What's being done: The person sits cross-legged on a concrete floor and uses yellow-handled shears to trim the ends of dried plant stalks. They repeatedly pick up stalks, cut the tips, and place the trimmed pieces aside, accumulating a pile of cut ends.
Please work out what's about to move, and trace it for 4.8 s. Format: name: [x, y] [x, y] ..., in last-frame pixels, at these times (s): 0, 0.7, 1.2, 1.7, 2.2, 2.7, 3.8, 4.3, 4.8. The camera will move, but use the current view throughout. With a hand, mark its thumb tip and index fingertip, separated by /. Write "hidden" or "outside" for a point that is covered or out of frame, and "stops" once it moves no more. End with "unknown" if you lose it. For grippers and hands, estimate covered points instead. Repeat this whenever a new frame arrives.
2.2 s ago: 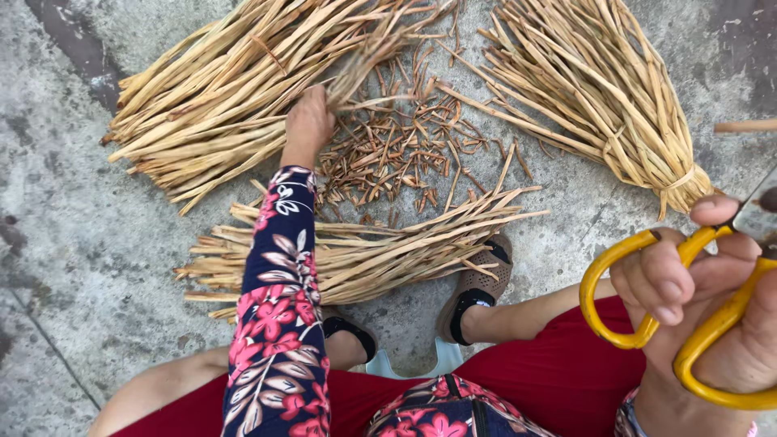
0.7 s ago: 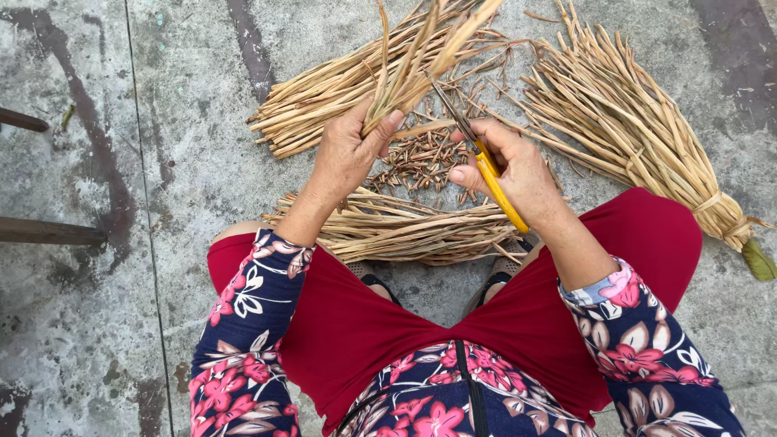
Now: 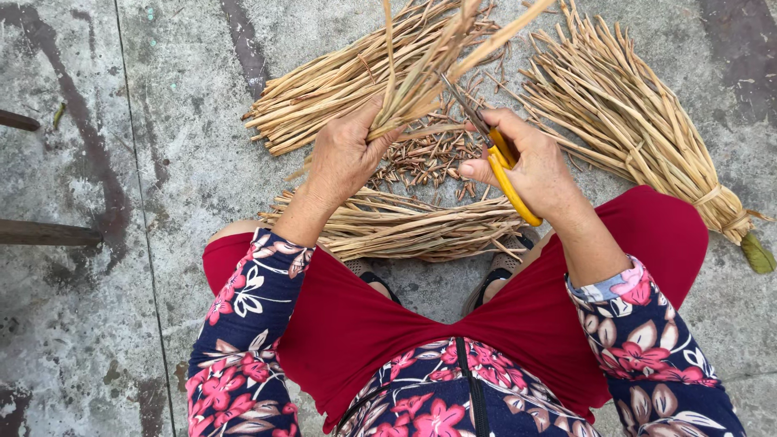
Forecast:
yellow-handled shears: [495, 146] [529, 118] [554, 116] [469, 171] [475, 158] [492, 149] [534, 125] [494, 149] [512, 134]
handful of dried stalks: [391, 112] [330, 112] [263, 108] [299, 111] [305, 117] [309, 119] [309, 132] [322, 141] [327, 137]
left hand: [402, 127]/[394, 93] [343, 101]/[357, 93] [246, 85]/[282, 80] [290, 91]/[315, 85] [304, 100]/[329, 97] [308, 105]/[336, 102] [308, 127]/[337, 122] [320, 141]/[344, 138] [329, 132]/[351, 134]
right hand: [459, 171]/[474, 126] [510, 127]/[503, 111] [542, 115]/[532, 105] [442, 196]/[447, 154] [451, 180]/[455, 152] [469, 163]/[469, 147] [510, 135]/[507, 123] [471, 164]/[468, 144] [493, 138]/[486, 134]

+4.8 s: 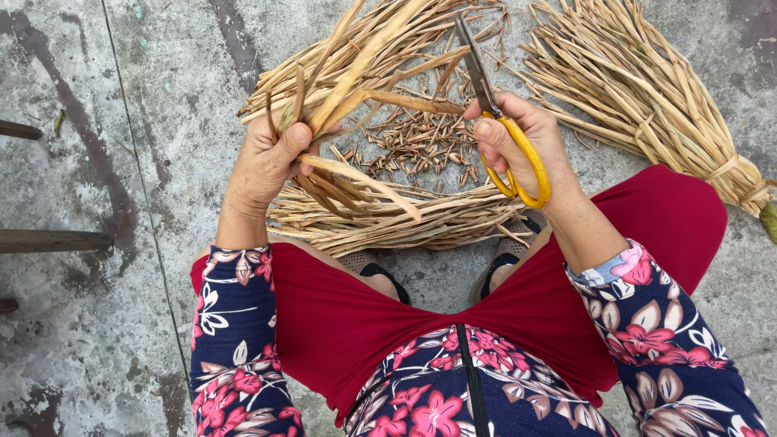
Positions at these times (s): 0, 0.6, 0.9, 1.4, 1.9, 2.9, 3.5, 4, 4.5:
yellow-handled shears: [494, 118] [489, 126] [487, 124] [488, 126] [489, 133] [493, 126] [481, 121] [565, 78] [460, 158]
handful of dried stalks: [306, 131] [314, 135] [310, 133] [317, 134] [314, 135] [267, 115] [282, 126] [296, 127] [265, 122]
left hand: [306, 127]/[332, 126] [315, 133]/[329, 139] [308, 129]/[328, 134] [316, 129]/[333, 134] [316, 130]/[328, 138] [262, 98]/[287, 94] [284, 117]/[301, 119] [301, 126]/[304, 133] [265, 110]/[280, 114]
right hand: [474, 123]/[468, 119] [461, 146]/[467, 118] [462, 149]/[465, 116] [466, 133]/[463, 120] [458, 147]/[464, 118] [479, 127]/[470, 124] [479, 116]/[459, 122] [556, 62]/[544, 64] [460, 157]/[436, 159]

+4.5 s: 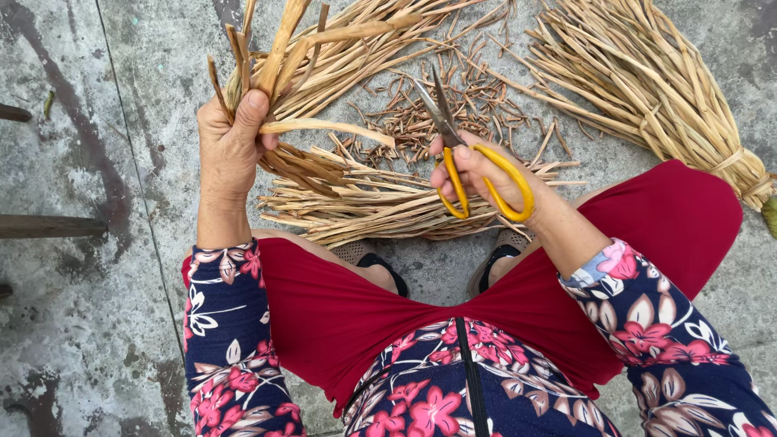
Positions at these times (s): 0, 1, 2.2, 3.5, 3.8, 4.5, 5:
yellow-handled shears: [460, 148] [491, 118] [518, 98] [442, 147] [462, 120] [460, 115] [524, 76]
handful of dried stalks: [259, 107] [260, 108] [292, 122] [318, 151] [331, 179] [347, 188] [305, 149]
left hand: [258, 94]/[274, 99] [257, 98]/[269, 105] [303, 127]/[306, 122] [310, 159]/[317, 162] [328, 187]/[336, 186] [347, 200]/[356, 198] [302, 154]/[308, 160]
right hand: [459, 147]/[435, 149] [477, 126]/[466, 103] [489, 116]/[494, 87] [417, 167]/[406, 135] [436, 145]/[437, 105] [432, 128]/[432, 109] [522, 63]/[506, 66]

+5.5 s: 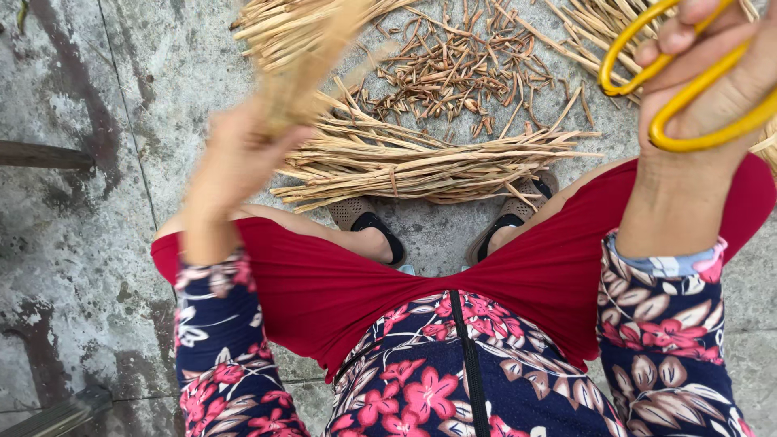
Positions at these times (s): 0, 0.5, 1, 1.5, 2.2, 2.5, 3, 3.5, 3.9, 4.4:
yellow-handled shears: [704, 42] [700, 104] [703, 135] [698, 137] [675, 89] [634, 70] [481, 80] [549, 22] [527, 45] [502, 104]
handful of dried stalks: [291, 97] [400, 170] hidden hidden hidden hidden hidden hidden hidden hidden
handful of dried stalks: hidden hidden hidden [359, 43] [359, 2] outside [399, 10] [468, 81] [479, 69] [369, 27]
left hand: [309, 137]/[302, 114] [449, 193]/[441, 149] [401, 73]/[393, 55] [359, 61]/[358, 39] [369, 21]/[365, 20] outside [416, 12]/[427, 15] [447, 128]/[452, 108] [477, 99]/[479, 104] [384, 17]/[406, 18]
right hand: [766, 8]/[703, 27] [776, 44]/[710, 53] [773, 116]/[716, 115] [757, 121]/[691, 122] [704, 88]/[653, 82] [642, 57]/[618, 44] [460, 91]/[459, 67] [537, 29]/outside [493, 44]/[504, 10] [468, 124]/[477, 86]

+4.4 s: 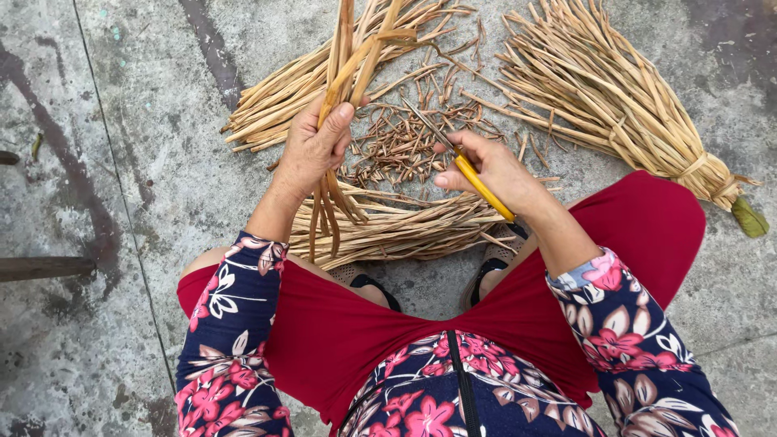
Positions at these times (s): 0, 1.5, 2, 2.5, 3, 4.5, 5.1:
yellow-handled shears: [461, 160] [466, 150] [509, 117] [427, 175] [441, 149] [451, 143] [452, 156]
handful of dried stalks: [336, 115] [378, 144] [318, 122] [282, 121] [303, 126] [318, 129] [244, 126]
left hand: [347, 107]/[366, 104] [374, 134]/[378, 151] [308, 102]/[340, 119] [258, 91]/[303, 103] [289, 104]/[332, 112] [308, 112]/[347, 125] [213, 96]/[275, 96]
right hand: [435, 181]/[438, 148] [436, 177]/[456, 120] [495, 118]/[486, 106] [419, 178]/[403, 174] [433, 157]/[417, 143] [434, 153]/[430, 137] [448, 149]/[434, 156]

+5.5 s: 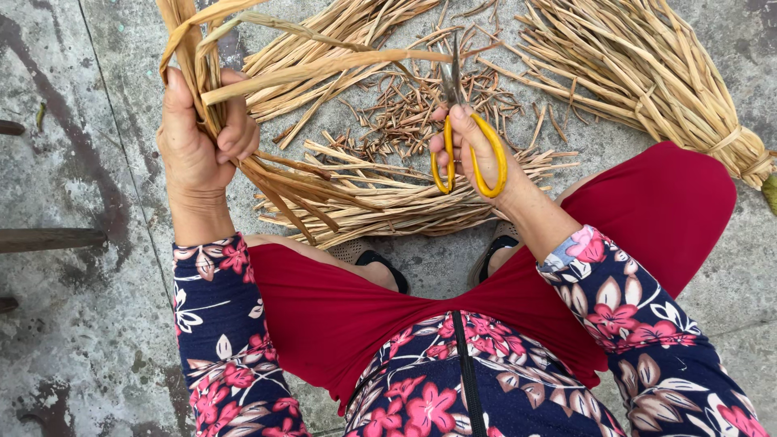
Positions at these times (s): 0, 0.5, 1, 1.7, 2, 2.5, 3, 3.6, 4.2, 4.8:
yellow-handled shears: [460, 118] [480, 109] [433, 134] [537, 79] [488, 102] [517, 86] [561, 74] [619, 102] [648, 149] [634, 145]
handful of dried stalks: [212, 103] [205, 99] [255, 103] [264, 101] [295, 107] [346, 138] [296, 128] [401, 207] hidden hidden
left hand: [162, 73]/[241, 87] [153, 65]/[230, 70] [216, 73]/[286, 82] [240, 79]/[296, 87] [279, 94]/[324, 107] [329, 141]/[343, 150] [303, 131]/[308, 129] [432, 247]/[435, 190] [383, 122]/[371, 107] [362, 118]/[349, 95]
right hand: [459, 109]/[436, 119] [479, 99]/[458, 106] [446, 125]/[412, 138] [539, 65]/[516, 71] [469, 105]/[468, 89] [495, 91]/[495, 71] [582, 54]/[554, 60] [667, 99]/[614, 84] [702, 137]/[647, 137] [675, 130]/[617, 137]

